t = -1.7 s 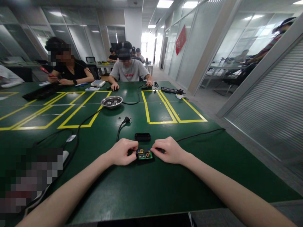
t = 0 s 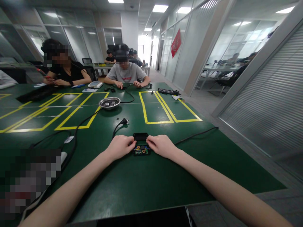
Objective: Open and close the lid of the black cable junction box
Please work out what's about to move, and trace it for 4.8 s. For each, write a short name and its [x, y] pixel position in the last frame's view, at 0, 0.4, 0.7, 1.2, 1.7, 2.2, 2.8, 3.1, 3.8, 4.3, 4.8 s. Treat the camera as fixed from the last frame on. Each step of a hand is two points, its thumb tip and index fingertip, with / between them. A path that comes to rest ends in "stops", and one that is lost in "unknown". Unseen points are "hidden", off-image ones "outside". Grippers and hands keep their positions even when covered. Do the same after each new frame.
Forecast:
black junction box lid: [141, 137] [141, 137] [139, 137] [141, 139] [141, 146] [143, 149] [143, 148] [144, 147] [140, 144] [144, 144] [145, 144]
black junction box base: [142, 154] [142, 154] [142, 154] [142, 154] [142, 154] [143, 154] [142, 152] [144, 151] [140, 147] [144, 148] [145, 148]
left hand: [135, 141]/[130, 148] [135, 140]/[132, 141] [135, 141]/[137, 133] [135, 141]/[140, 135] [140, 158]/[139, 146] [139, 156]/[139, 149] [141, 152]/[140, 147] [144, 153]/[139, 149] [143, 148]/[137, 146] [142, 148]/[139, 145] [141, 146]/[143, 138]
right hand: [147, 142]/[148, 143] [148, 142]/[148, 143] [146, 142]/[146, 143] [147, 141]/[145, 136] [150, 148]/[146, 146] [146, 154]/[144, 149] [145, 152]/[140, 145] [144, 153]/[141, 146] [147, 148]/[138, 140] [144, 149]/[143, 142] [147, 149]/[138, 139]

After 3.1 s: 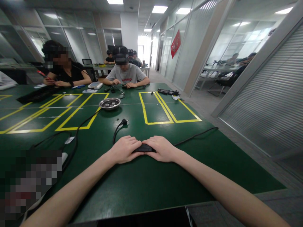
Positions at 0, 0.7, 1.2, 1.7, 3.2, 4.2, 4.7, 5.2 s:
black junction box lid: [144, 148] [140, 144] [144, 144] [145, 145] [188, 119] [189, 119] [187, 121] [172, 126]
circuit board with black power cable: hidden hidden hidden hidden hidden [192, 119] [192, 117] [177, 124]
black junction box base: [144, 151] [140, 148] [144, 148] [145, 148] [188, 122] [188, 123] [186, 124] [172, 128]
left hand: [144, 153]/[139, 149] [143, 148]/[137, 146] [142, 149]/[139, 145] [141, 147]/[143, 139] [141, 151]/[145, 146] stops
right hand: [144, 153]/[141, 146] [147, 148]/[138, 141] [144, 149]/[143, 143] [147, 149]/[138, 140] [184, 121]/[189, 117] [185, 119]/[188, 119] [186, 119]/[190, 117] [171, 127]/[173, 123]

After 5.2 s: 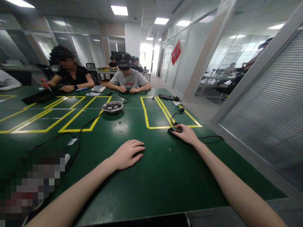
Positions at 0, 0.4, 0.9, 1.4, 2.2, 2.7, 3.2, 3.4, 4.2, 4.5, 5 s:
black junction box lid: [173, 131] [139, 162] [141, 141] stops
circuit board with black power cable: [178, 129] [148, 163] [156, 147] [143, 149] [143, 148] [144, 153] [145, 156] [144, 157] [145, 156] [144, 156] [143, 152]
black junction box base: [173, 133] [146, 159] [146, 159] [146, 159] [146, 159] [146, 159] [145, 160] [145, 161] [145, 160] [145, 160] [143, 156]
left hand: [142, 155]/[147, 151] [148, 173]/[144, 160] [140, 158]/[141, 146] [139, 157]/[144, 145] [136, 141]/[134, 142] [136, 144]/[126, 154] [138, 148]/[129, 158] [138, 148]/[130, 158] [138, 148]/[130, 157] [139, 147]/[132, 155] [135, 142]/[135, 139]
right hand: [172, 132]/[174, 128] [147, 172]/[141, 163] [162, 147]/[157, 144] [147, 149]/[145, 148] [149, 148]/[149, 149] [151, 146]/[153, 153] [152, 152]/[155, 156] [151, 151]/[154, 156] [149, 149]/[149, 151] [148, 147]/[149, 149] [147, 143]/[145, 137]

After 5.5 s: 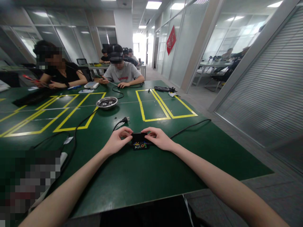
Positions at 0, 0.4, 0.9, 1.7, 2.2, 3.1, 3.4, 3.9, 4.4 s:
black junction box lid: [139, 137] [139, 136] [138, 143] [142, 144] [142, 143] [141, 144] [142, 143] stops
left hand: [133, 137]/[133, 134] [134, 138]/[135, 134] [133, 138]/[134, 141] [139, 149]/[137, 144] [141, 147]/[137, 145] [142, 150]/[136, 144] [142, 148]/[135, 146] [141, 147]/[138, 145] [138, 141]/[139, 138]
right hand: [145, 136]/[140, 133] [145, 137]/[140, 134] [145, 147]/[144, 143] [144, 150]/[138, 142] [141, 149]/[139, 142] [143, 150]/[140, 142] [143, 149]/[143, 142] [142, 148]/[139, 142] [144, 145]/[137, 135]

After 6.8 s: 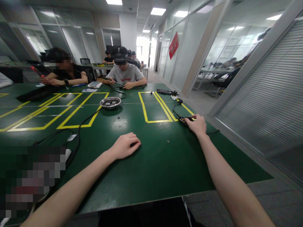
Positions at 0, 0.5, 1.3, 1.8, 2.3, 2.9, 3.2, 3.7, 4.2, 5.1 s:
black junction box lid: [188, 119] [184, 122] [139, 147] [142, 134] stops
circuit board with black power cable: [186, 119] [191, 118] [147, 147] [155, 137] [149, 141] [141, 142] [140, 142] [141, 142] [141, 140] [140, 135]
black junction box base: [185, 122] [184, 125] [146, 153] [147, 150] stops
left hand: [140, 143]/[140, 147] [140, 143]/[140, 147] [145, 152]/[147, 141] [141, 150]/[145, 137] [140, 152]/[145, 136] [138, 147]/[143, 137] [137, 147]/[143, 135] [137, 148]/[143, 134] [137, 146]/[144, 136] [132, 133]/[130, 136]
right hand: [186, 119]/[189, 118] [185, 119]/[189, 117] [146, 153]/[145, 148] [154, 143]/[157, 138] [152, 141]/[152, 140] [142, 142]/[142, 141] [142, 142]/[143, 141] [143, 141]/[143, 139] [144, 141]/[143, 138] [150, 131]/[145, 130]

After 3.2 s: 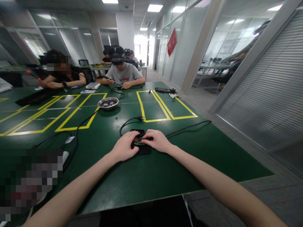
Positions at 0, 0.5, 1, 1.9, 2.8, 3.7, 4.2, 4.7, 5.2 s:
circuit board with black power cable: [139, 142] [140, 141] [139, 140] [138, 135] [140, 147] stops
left hand: [135, 147]/[141, 135] [135, 148]/[142, 134] [135, 146]/[142, 136] [129, 134]/[128, 136] [128, 145]/[125, 148] [133, 140]/[135, 142] [134, 137]/[133, 140] [135, 138]/[134, 135] [135, 138]/[135, 139]
right hand: [140, 141]/[141, 141] [141, 141]/[142, 139] [142, 140]/[141, 138] [148, 131]/[143, 130] [147, 141]/[152, 146] [147, 142]/[147, 144] [145, 139]/[145, 141] [145, 138]/[140, 130] [146, 139]/[147, 137]

